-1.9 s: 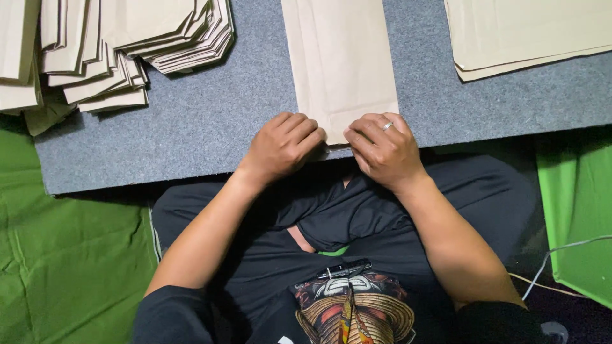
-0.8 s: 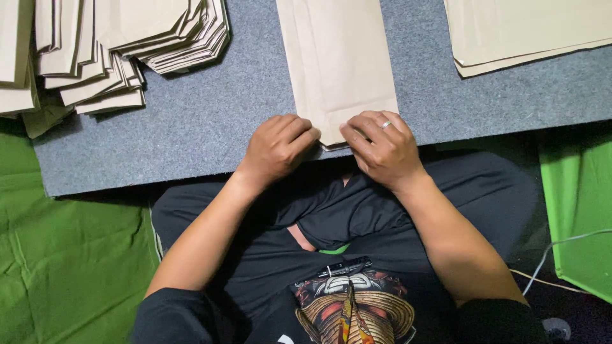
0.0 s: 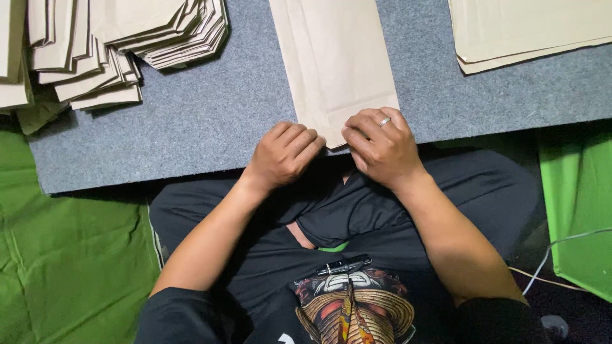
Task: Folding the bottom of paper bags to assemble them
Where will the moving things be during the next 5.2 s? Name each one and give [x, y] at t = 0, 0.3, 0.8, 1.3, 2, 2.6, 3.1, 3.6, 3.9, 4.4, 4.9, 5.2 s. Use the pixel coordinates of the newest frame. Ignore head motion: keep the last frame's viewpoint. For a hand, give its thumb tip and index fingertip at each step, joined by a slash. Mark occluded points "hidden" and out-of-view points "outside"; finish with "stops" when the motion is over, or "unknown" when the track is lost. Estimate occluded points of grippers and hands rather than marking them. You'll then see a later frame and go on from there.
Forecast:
left hand: [320, 144]/[320, 143] [322, 140]/[320, 137] [321, 132]/[316, 135] [314, 142]/[314, 137] [330, 179]/[333, 146] [347, 180]/[343, 144] [344, 175]/[341, 135] [335, 158]/[336, 137] [335, 149]/[335, 140] [330, 127]/[327, 129] [326, 123]/[317, 125] [327, 118]/[318, 120]
right hand: [348, 133]/[345, 136] [345, 134]/[344, 136] [344, 134]/[343, 135] [347, 133]/[345, 133] [352, 146]/[344, 139] [375, 169]/[370, 124] [386, 167]/[366, 125] [378, 145]/[378, 124] [376, 141]/[376, 126] [376, 123]/[380, 125] [373, 115]/[380, 116] [373, 113]/[379, 112]

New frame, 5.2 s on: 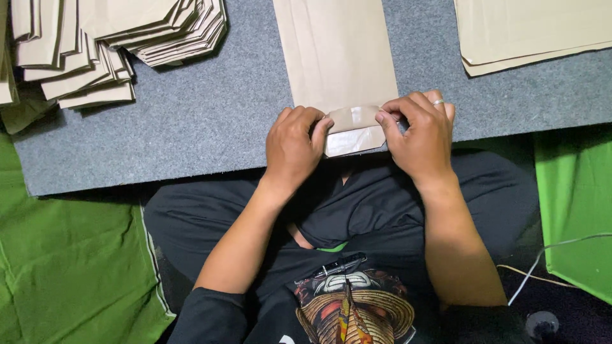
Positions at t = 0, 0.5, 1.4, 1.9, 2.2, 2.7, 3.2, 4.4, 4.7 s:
brown paper bag: [337, 65] [337, 64] [336, 60] [336, 53] stops
left hand: [331, 121]/[322, 123] [352, 147]/[345, 136] [378, 167]/[357, 124] [372, 167]/[358, 121] [367, 168]/[359, 120] [362, 157]/[352, 119] [354, 158]/[342, 121] [352, 159]/[339, 111] [344, 167]/[339, 120]
right hand: [378, 116]/[384, 115] [376, 114]/[384, 112] [377, 105]/[386, 107] [376, 111]/[382, 104] [361, 132]/[367, 121] [357, 149]/[357, 117] [356, 153]/[347, 119] [352, 160]/[347, 114] [338, 160]/[369, 111]

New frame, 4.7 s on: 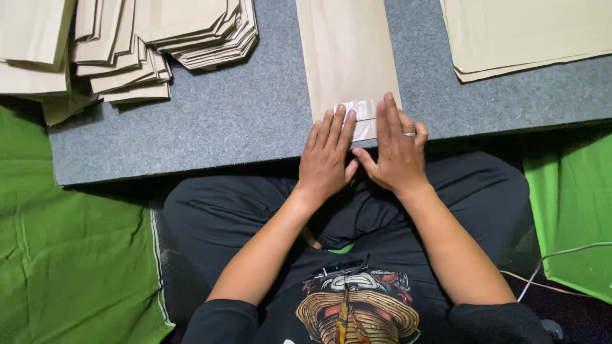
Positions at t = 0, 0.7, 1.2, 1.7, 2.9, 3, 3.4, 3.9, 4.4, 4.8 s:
left hand: [355, 161]/[353, 114] [342, 153]/[340, 140] [342, 140]/[339, 133] [338, 133]/[329, 136] [352, 150]/[344, 148] [381, 170]/[375, 142] [373, 161]/[362, 128] [369, 166]/[362, 131] [358, 162]/[344, 137] [341, 126]/[329, 115]
right hand: [352, 149]/[380, 104] [377, 155]/[375, 134] [387, 133]/[384, 131] [384, 129]/[390, 130] [385, 130]/[396, 130] [384, 130]/[395, 129] [385, 130]/[395, 128] [374, 152]/[365, 135] [388, 139]/[384, 133] [376, 114]/[381, 105]

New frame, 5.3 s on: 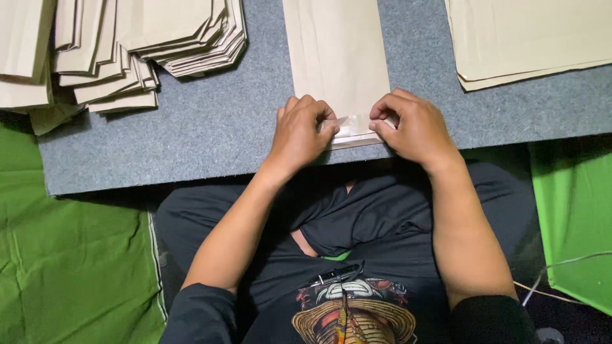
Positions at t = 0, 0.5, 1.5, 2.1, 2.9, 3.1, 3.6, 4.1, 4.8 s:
left hand: [336, 132]/[331, 124] [334, 125]/[324, 132] [335, 127]/[329, 132] [327, 135]/[322, 130] [342, 153]/[346, 127] [346, 159]/[341, 127] [354, 164]/[343, 131] [360, 164]/[349, 131] [345, 138]/[343, 127]
right hand: [375, 126]/[373, 116] [377, 121]/[379, 124] [352, 125]/[352, 128] [351, 126]/[353, 131] [352, 127]/[352, 133] [350, 128]/[352, 131] [376, 125]/[374, 129] [367, 133]/[369, 129] [368, 128]/[369, 125]

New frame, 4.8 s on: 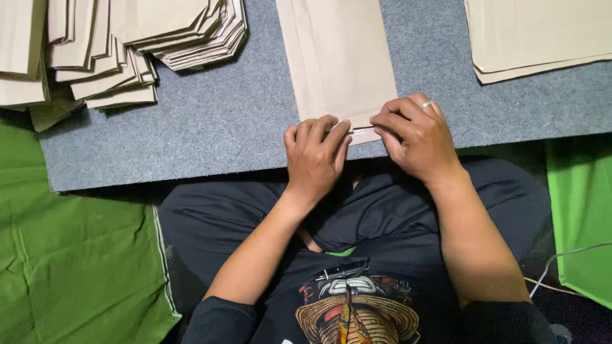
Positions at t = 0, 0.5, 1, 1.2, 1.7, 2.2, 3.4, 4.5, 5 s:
left hand: [350, 136]/[348, 124] [354, 137]/[350, 129] [356, 147]/[355, 123] [343, 137]/[344, 126] [345, 139]/[336, 134] [334, 151]/[337, 149] [349, 138]/[342, 136] [346, 144]/[339, 148] [335, 158]/[334, 152]
right hand: [374, 125]/[376, 123] [377, 126]/[378, 130] [383, 137]/[373, 122] [377, 128]/[379, 121] [376, 129]/[376, 126] [385, 137]/[381, 140] [376, 125]/[380, 131] [382, 135]/[379, 135] [381, 148]/[371, 139]

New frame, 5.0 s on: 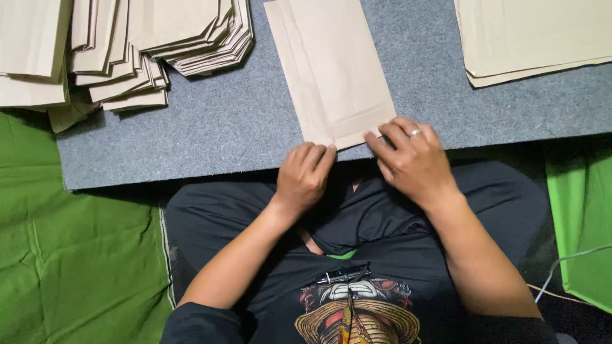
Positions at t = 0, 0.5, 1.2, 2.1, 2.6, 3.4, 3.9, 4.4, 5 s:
brown paper bag: [331, 73] [331, 71] [329, 67] [338, 60] stops
left hand: [333, 156]/[333, 151] [350, 179]/[341, 149] [356, 183]/[341, 145] [355, 118]/[346, 72] [378, 65]/[368, 15] [400, 95]/[384, 35] [370, 35]/outside [367, 110]/[345, 67] [352, 14]/outside
right hand: [377, 147]/[368, 138] [358, 175]/[346, 141] [366, 166]/[365, 122] [343, 180]/[336, 142] [345, 182]/[333, 136] [347, 183]/[336, 139] [352, 185]/[336, 142] [352, 183]/[340, 150] [346, 182]/[335, 140]

